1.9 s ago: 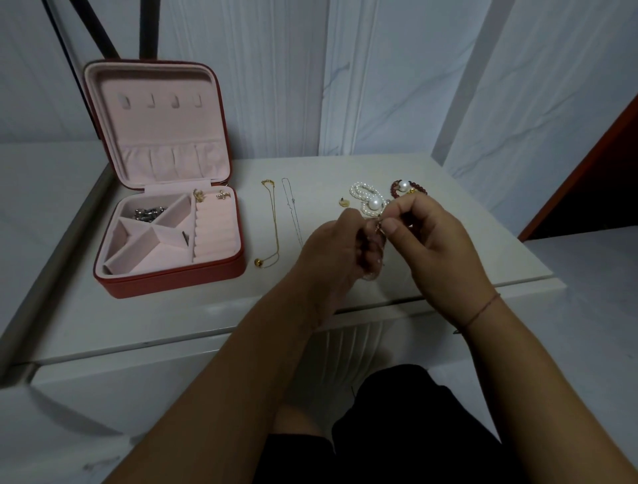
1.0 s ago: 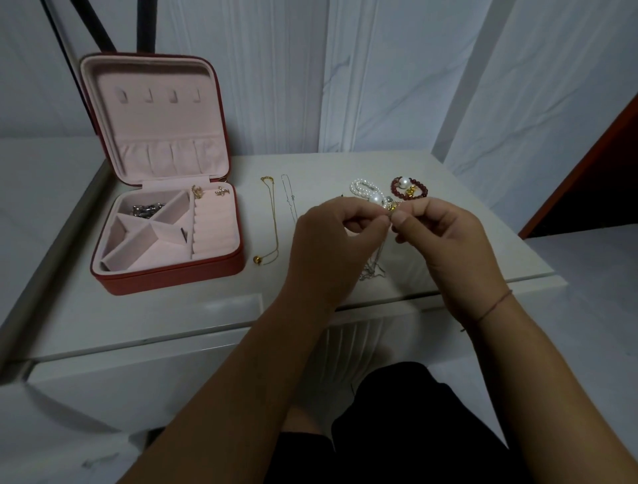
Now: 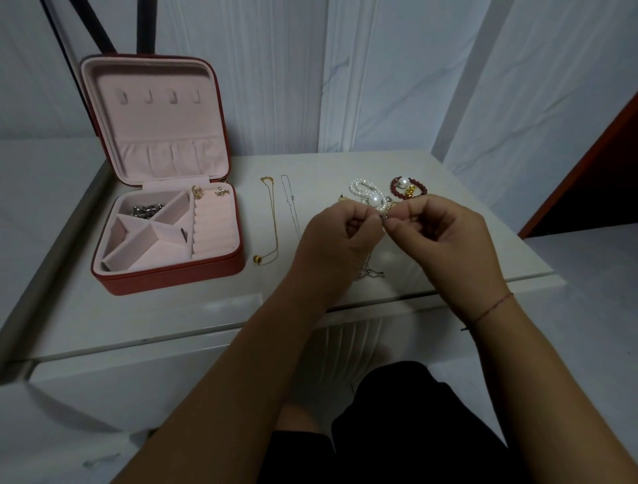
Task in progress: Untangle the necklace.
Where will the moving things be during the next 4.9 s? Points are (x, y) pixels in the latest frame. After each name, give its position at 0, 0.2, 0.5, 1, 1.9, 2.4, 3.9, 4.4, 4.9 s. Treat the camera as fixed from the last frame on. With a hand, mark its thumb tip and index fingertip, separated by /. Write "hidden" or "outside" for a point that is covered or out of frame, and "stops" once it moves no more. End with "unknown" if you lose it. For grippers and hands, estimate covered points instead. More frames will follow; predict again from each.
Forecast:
tangled thin chain necklace with charms: (371, 257) (375, 257) (376, 262) (384, 258) (382, 252) (378, 254) (381, 262) (384, 249) (376, 242)
left hand: (374, 216)/(380, 223) (380, 218)/(383, 223) (383, 216)/(380, 220) (389, 216)/(384, 221) (389, 212)/(390, 205) (394, 219)/(390, 240) (386, 212)/(389, 206) (390, 209)/(392, 207) (376, 203)/(390, 197)
right hand: (384, 222)/(386, 216) (388, 219)/(389, 215) (393, 218)/(392, 215) (398, 228)/(392, 231) (396, 219)/(393, 223) (389, 224)/(383, 228) (393, 216)/(383, 221) (394, 211)/(386, 221) (396, 207)/(395, 207)

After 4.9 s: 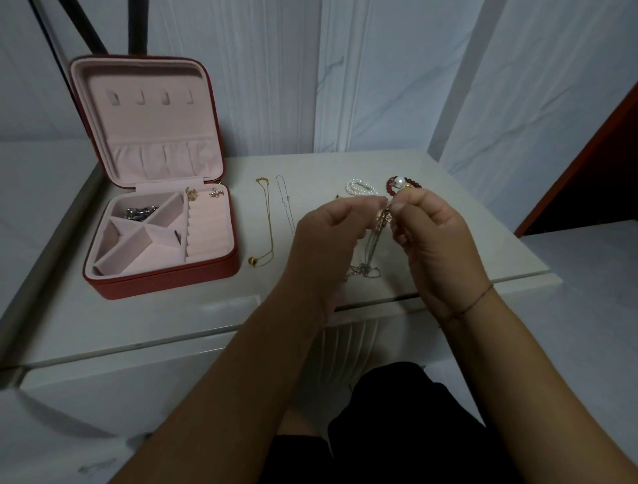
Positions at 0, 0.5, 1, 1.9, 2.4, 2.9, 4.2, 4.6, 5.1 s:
tangled thin chain necklace with charms: (372, 242) (372, 255) (366, 255) (365, 249) (366, 250) (371, 249) (370, 259) (366, 263) (365, 265)
left hand: (371, 203)/(385, 197) (380, 218)/(383, 216) (377, 220)/(385, 226) (373, 206)/(383, 229) (369, 214)/(376, 227) (369, 209)/(384, 223) (378, 222)/(381, 212) (381, 220)/(387, 211) (368, 217)/(384, 234)
right hand: (392, 207)/(390, 207) (386, 217)/(385, 217) (383, 223)/(388, 233) (380, 214)/(376, 223) (375, 222)/(375, 215) (378, 222)/(373, 226) (386, 217)/(377, 226) (389, 217)/(384, 221) (381, 221)/(372, 227)

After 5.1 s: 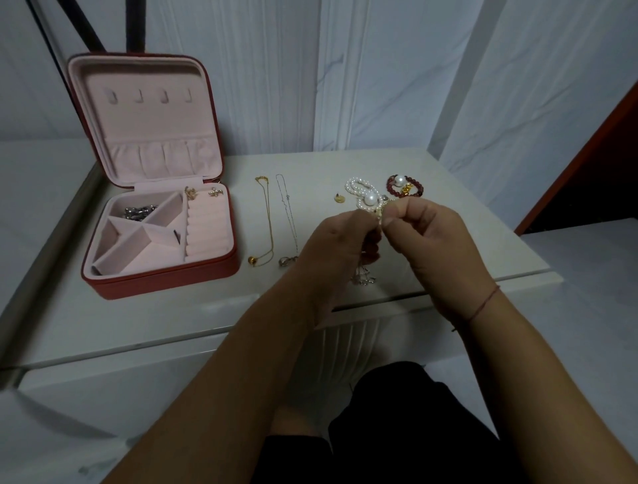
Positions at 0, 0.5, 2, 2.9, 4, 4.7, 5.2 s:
tangled thin chain necklace with charms: (366, 264) (362, 265) (363, 262) (384, 215) (367, 244) (376, 242) (371, 253)
left hand: (369, 216)/(384, 233) (364, 212)/(379, 229) (379, 209)/(376, 205) (396, 218)/(392, 206) (377, 214)/(380, 215) (371, 215)/(391, 215) (394, 220)/(395, 206)
right hand: (381, 220)/(373, 226) (374, 220)/(370, 215) (380, 208)/(375, 206) (399, 206)/(380, 198) (374, 221)/(371, 218) (386, 210)/(378, 226) (398, 196)/(381, 209)

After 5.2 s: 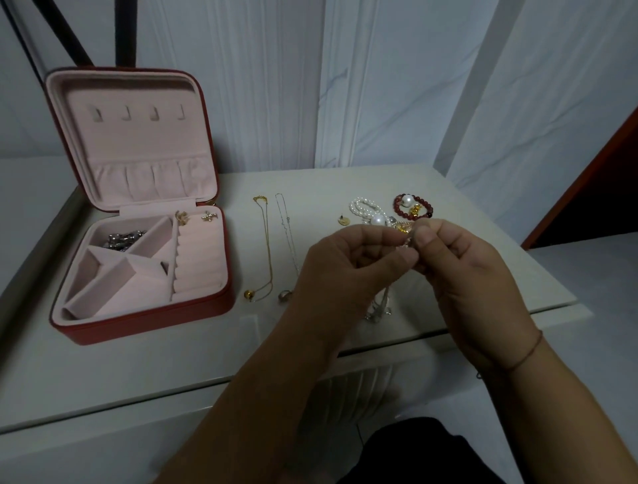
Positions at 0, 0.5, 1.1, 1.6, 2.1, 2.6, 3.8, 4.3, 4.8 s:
tangled thin chain necklace with charms: (384, 293) (384, 277) (386, 280) (384, 276) (391, 278) (379, 281) (391, 273) (387, 281) (399, 238)
left hand: (410, 255)/(411, 239) (390, 225)/(405, 247) (398, 229)/(407, 232) (391, 220)/(403, 241) (397, 237)/(407, 229) (387, 228)/(396, 223) (400, 236)/(410, 226) (396, 237)/(401, 234) (399, 237)/(398, 228)
right hand: (415, 229)/(395, 243) (403, 232)/(395, 239) (403, 237)/(402, 238) (398, 239)/(393, 244) (404, 237)/(403, 234) (402, 249)/(397, 238) (406, 244)/(399, 241) (400, 238)/(401, 237) (405, 240)/(404, 236)

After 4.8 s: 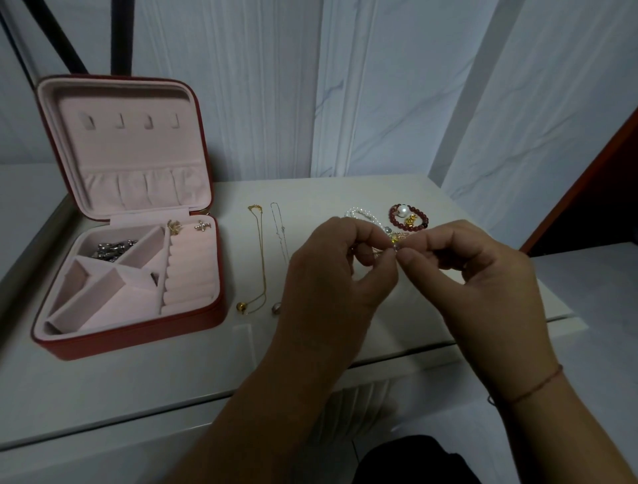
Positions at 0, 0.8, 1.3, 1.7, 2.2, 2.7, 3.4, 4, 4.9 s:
tangled thin chain necklace with charms: (395, 250) (400, 258) (395, 284) (408, 256) (405, 259) (394, 297) (377, 289) stops
left hand: (395, 249)/(393, 241) (404, 255)/(398, 247) (383, 254)/(392, 260) (404, 246)/(401, 237) (398, 257)/(390, 251) (412, 263)/(418, 249) (390, 247)/(395, 246) (391, 252)/(394, 252) (376, 249)/(381, 238)
right hand: (400, 253)/(400, 249) (412, 255)/(406, 257) (424, 255)/(412, 262) (421, 256)/(403, 258) (423, 253)/(424, 262) (424, 254)/(427, 259) (399, 262)/(390, 263) (399, 261)/(397, 264) (409, 247)/(395, 255)

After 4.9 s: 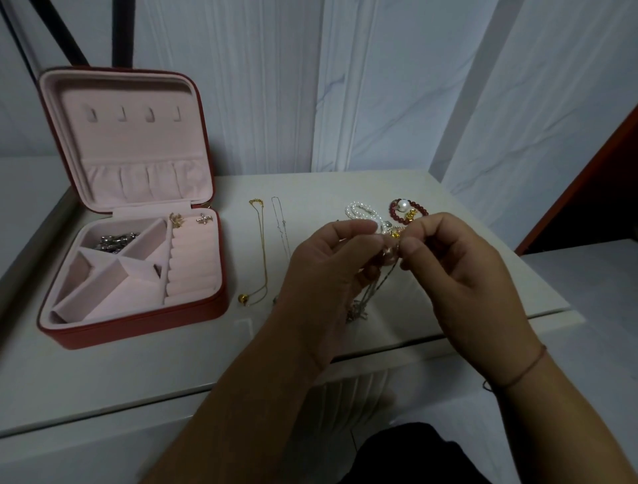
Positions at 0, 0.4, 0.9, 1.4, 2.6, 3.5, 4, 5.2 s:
tangled thin chain necklace with charms: (377, 281) (382, 289) (373, 287) (375, 291) (375, 292) (375, 292) (367, 291) (364, 285)
left hand: (377, 241)/(382, 230) (403, 261)/(392, 238) (388, 250)/(373, 235) (385, 247)/(397, 262) (382, 247)/(395, 255) (386, 262)/(390, 256) (351, 234)/(369, 254) (348, 223)/(364, 220)
right hand: (409, 239)/(396, 247) (410, 238)/(400, 246) (408, 243)/(399, 246) (411, 242)/(401, 247) (407, 244)/(398, 235) (417, 246)/(422, 234) (383, 275)/(380, 273) (416, 255)/(407, 261)

